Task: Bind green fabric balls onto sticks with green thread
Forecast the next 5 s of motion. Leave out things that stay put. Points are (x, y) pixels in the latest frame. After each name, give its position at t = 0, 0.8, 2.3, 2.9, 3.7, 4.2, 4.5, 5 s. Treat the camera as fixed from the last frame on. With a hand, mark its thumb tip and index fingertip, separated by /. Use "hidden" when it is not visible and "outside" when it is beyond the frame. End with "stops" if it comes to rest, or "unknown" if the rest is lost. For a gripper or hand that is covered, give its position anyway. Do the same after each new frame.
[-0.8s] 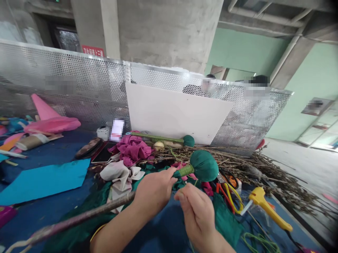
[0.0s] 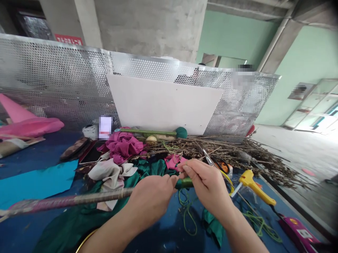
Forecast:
stick with green fabric ball: (184, 183) (186, 186) (172, 164) (167, 156) (176, 164) (175, 173) (179, 181) (183, 181)
green thread: (186, 209) (188, 210) (179, 191) (169, 197) (171, 196) (174, 195) (181, 197) (186, 198)
left hand: (171, 188)/(173, 184) (170, 190)/(179, 183) (162, 171)/(164, 166) (161, 165)/(163, 161) (170, 172)/(171, 174) (168, 179)/(170, 176) (171, 186)/(173, 183) (168, 188)/(177, 181)
right hand: (187, 167)/(179, 176) (188, 167)/(181, 174) (184, 163)/(183, 159) (176, 182)/(172, 192) (178, 187)/(175, 205) (183, 174)/(180, 185) (185, 169)/(183, 182) (183, 167)/(186, 183)

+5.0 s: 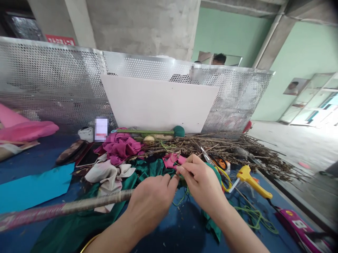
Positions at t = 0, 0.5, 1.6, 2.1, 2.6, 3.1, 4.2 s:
stick with green fabric ball: (181, 180) (183, 181) (172, 164) (166, 158) (171, 164) (171, 165) (172, 181)
green thread: (183, 196) (184, 197) hidden (171, 201) (171, 198) (170, 200) (179, 197)
left hand: (166, 188)/(175, 180) (167, 188)/(180, 180) (164, 173)/(166, 168) (164, 167)/(163, 165) (169, 177)/(165, 178) (167, 176)/(167, 176) (170, 187)/(172, 192)

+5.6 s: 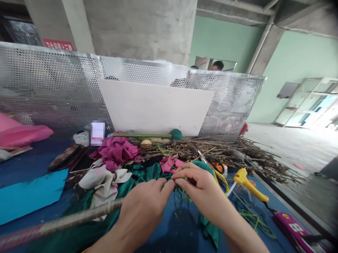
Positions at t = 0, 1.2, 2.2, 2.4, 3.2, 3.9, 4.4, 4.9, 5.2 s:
stick with green fabric ball: (176, 184) (162, 165) (170, 171) (166, 180) (178, 191) (183, 191) (175, 183) (170, 171) (163, 163)
green thread: (182, 195) (162, 182) (171, 183) (168, 206) (179, 200) (184, 194) (197, 167) (182, 193) (171, 194)
left hand: (160, 192)/(172, 184) (155, 179)/(157, 170) (162, 182)/(169, 174) (161, 189)/(167, 180) (167, 200)/(169, 192) (168, 200)/(177, 193) (161, 190)/(166, 182) (165, 184)/(163, 177) (159, 177)/(158, 171)
right hand: (180, 179)/(176, 187) (163, 187)/(161, 194) (169, 199)/(166, 217) (173, 190)/(167, 206) (177, 177)/(177, 193) (178, 175)/(180, 190) (208, 162)/(210, 170) (177, 170)/(172, 167) (169, 183)/(168, 195)

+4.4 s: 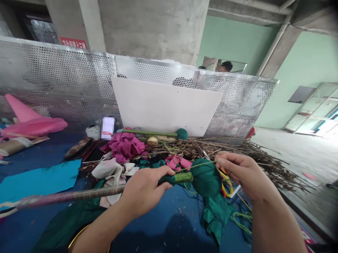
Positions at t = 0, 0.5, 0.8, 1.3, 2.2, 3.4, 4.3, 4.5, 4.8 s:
stick with green fabric ball: (182, 178) (179, 166) (172, 158) (177, 163) (180, 184) (187, 184) (182, 180) (178, 168) (170, 158)
green thread: (203, 164) (188, 187) (179, 187) (175, 181) (185, 193) (192, 192) (187, 190) (186, 190) (175, 174)
left hand: (168, 184)/(172, 176) (174, 176)/(171, 171) (169, 170)/(167, 165) (171, 175)/(172, 164) (173, 191)/(176, 185) (173, 190)/(181, 186) (172, 189)/(175, 179) (170, 178)/(173, 171) (165, 170)/(167, 162)
right hand: (215, 160)/(217, 168) (184, 166)/(178, 163) (177, 176)/(176, 188) (187, 176)/(185, 198) (184, 173)/(188, 189) (188, 174)/(190, 185) unknown

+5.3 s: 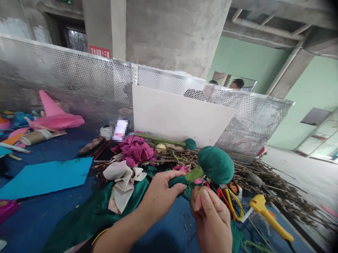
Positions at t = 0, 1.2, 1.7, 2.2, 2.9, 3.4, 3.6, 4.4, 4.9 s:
stick with green fabric ball: (192, 175) (196, 178) (191, 181) (192, 181) (191, 180) (189, 171) (190, 174) (192, 198) (201, 205)
green thread: (196, 186) (200, 182) (195, 184) (196, 184) (195, 182) (195, 178) (195, 186) (199, 194) (200, 193)
left hand: (185, 186)/(189, 175) (191, 189)/(191, 167) (180, 193)/(180, 197) (189, 189)/(184, 198) (185, 190)/(183, 193) (180, 182)/(183, 175) (180, 183)/(182, 182) (181, 204)/(183, 200) (186, 205)/(192, 201)
right hand: (203, 191)/(198, 213) (196, 178)/(195, 184) (194, 180)/(197, 194) (194, 181)/(194, 193) (195, 178)/(200, 193) (203, 179)/(198, 194) (194, 196)/(189, 212) (200, 183)/(190, 190) (198, 178)/(190, 185)

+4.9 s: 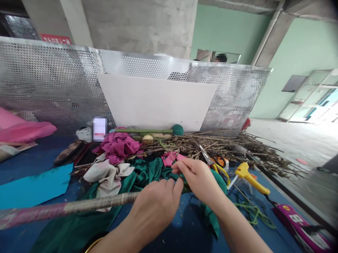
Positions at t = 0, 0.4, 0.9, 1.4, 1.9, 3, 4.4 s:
stick with green fabric ball: (185, 188) (183, 187) (178, 175) (172, 168) (166, 158) (169, 159) (174, 162)
green thread: (182, 177) (182, 177) (195, 160) (183, 183) (168, 180) (174, 164) (177, 164)
left hand: (169, 191)/(177, 186) (169, 193)/(180, 186) (161, 183)/(167, 179) (163, 177)/(164, 175) (162, 167)/(158, 166) (168, 168)/(166, 171) (168, 182)/(171, 183)
right hand: (178, 163)/(172, 171) (179, 162)/(173, 171) (210, 152)/(213, 164) (185, 151)/(181, 150) (185, 182)/(173, 196) (176, 164)/(175, 166) (170, 163)/(177, 177)

